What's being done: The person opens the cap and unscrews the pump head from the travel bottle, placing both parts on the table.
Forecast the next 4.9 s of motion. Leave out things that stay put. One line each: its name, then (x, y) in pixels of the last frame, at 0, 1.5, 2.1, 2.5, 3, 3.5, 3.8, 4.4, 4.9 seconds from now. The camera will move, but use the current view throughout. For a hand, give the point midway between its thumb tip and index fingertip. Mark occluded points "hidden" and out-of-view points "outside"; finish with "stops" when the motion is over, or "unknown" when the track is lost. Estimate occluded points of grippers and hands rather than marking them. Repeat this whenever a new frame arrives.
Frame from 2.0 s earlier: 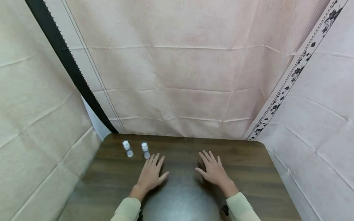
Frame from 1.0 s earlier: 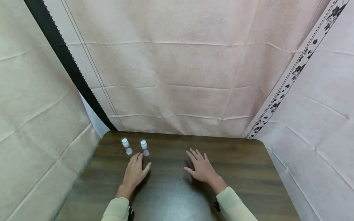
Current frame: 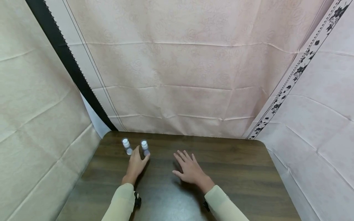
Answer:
clear plastic travel bottle: (146, 151) (145, 151) (148, 151) (152, 149) (159, 148) (167, 148) (172, 149) (179, 151) (181, 151)
clear plastic cap: (144, 143) (145, 143) (150, 142) (155, 140) (165, 139) (176, 141) (182, 144) (190, 149) (192, 150)
white pump head: (144, 145) (145, 145) (149, 144) (154, 142) (164, 141) (174, 143) (180, 145) (188, 149) (190, 151)
left hand: (142, 150) (146, 149) (149, 149) (153, 147) (161, 146) (168, 148) (172, 149) (177, 152) (179, 152)

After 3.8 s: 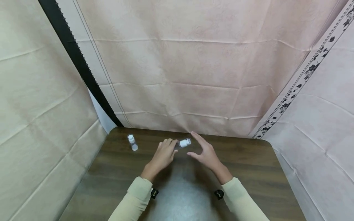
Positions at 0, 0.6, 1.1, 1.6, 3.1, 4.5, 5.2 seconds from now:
clear plastic travel bottle: (176, 147) (184, 149) (185, 149) (186, 149) (181, 151) (180, 153) (179, 154)
clear plastic cap: (187, 142) (195, 147) (196, 149) (198, 149) (205, 150) (210, 151) (201, 153)
white pump head: (185, 143) (193, 147) (195, 149) (195, 149) (190, 151) stops
left hand: (176, 146) (181, 150) (183, 149) (186, 149) (182, 152) stops
right hand: (188, 143) (189, 147) (191, 149) (192, 149) (201, 151) (206, 151) (199, 153)

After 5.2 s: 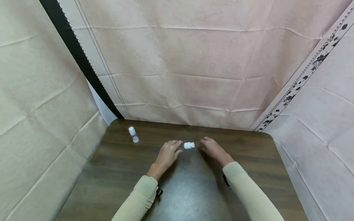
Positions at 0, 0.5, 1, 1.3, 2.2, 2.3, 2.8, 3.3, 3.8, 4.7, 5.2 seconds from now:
clear plastic travel bottle: (180, 147) (178, 147) (178, 147) (177, 147) (184, 148) (184, 148) (189, 148) (194, 150) (196, 151) stops
white pump head: (189, 145) (187, 146) (187, 146) (186, 146) (193, 146) (194, 146) (197, 147) (203, 149) (205, 151) stops
left hand: (181, 147) (179, 147) (179, 147) (179, 147) (184, 147) (185, 147) (188, 148) (193, 149) (194, 150) (196, 151) (197, 153)

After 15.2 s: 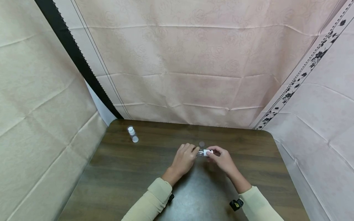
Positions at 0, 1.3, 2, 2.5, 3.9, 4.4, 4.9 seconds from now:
clear plastic travel bottle: (200, 153) (200, 152) (196, 150) (194, 148) (193, 147) stops
white pump head: (208, 153) (209, 149) (216, 143) (215, 143) (216, 147) stops
left hand: (196, 149) (199, 153) (195, 150) (193, 149) (192, 148) (191, 147) (190, 146)
right hand: (205, 151) (208, 149) (214, 143) (214, 143) (214, 146) stops

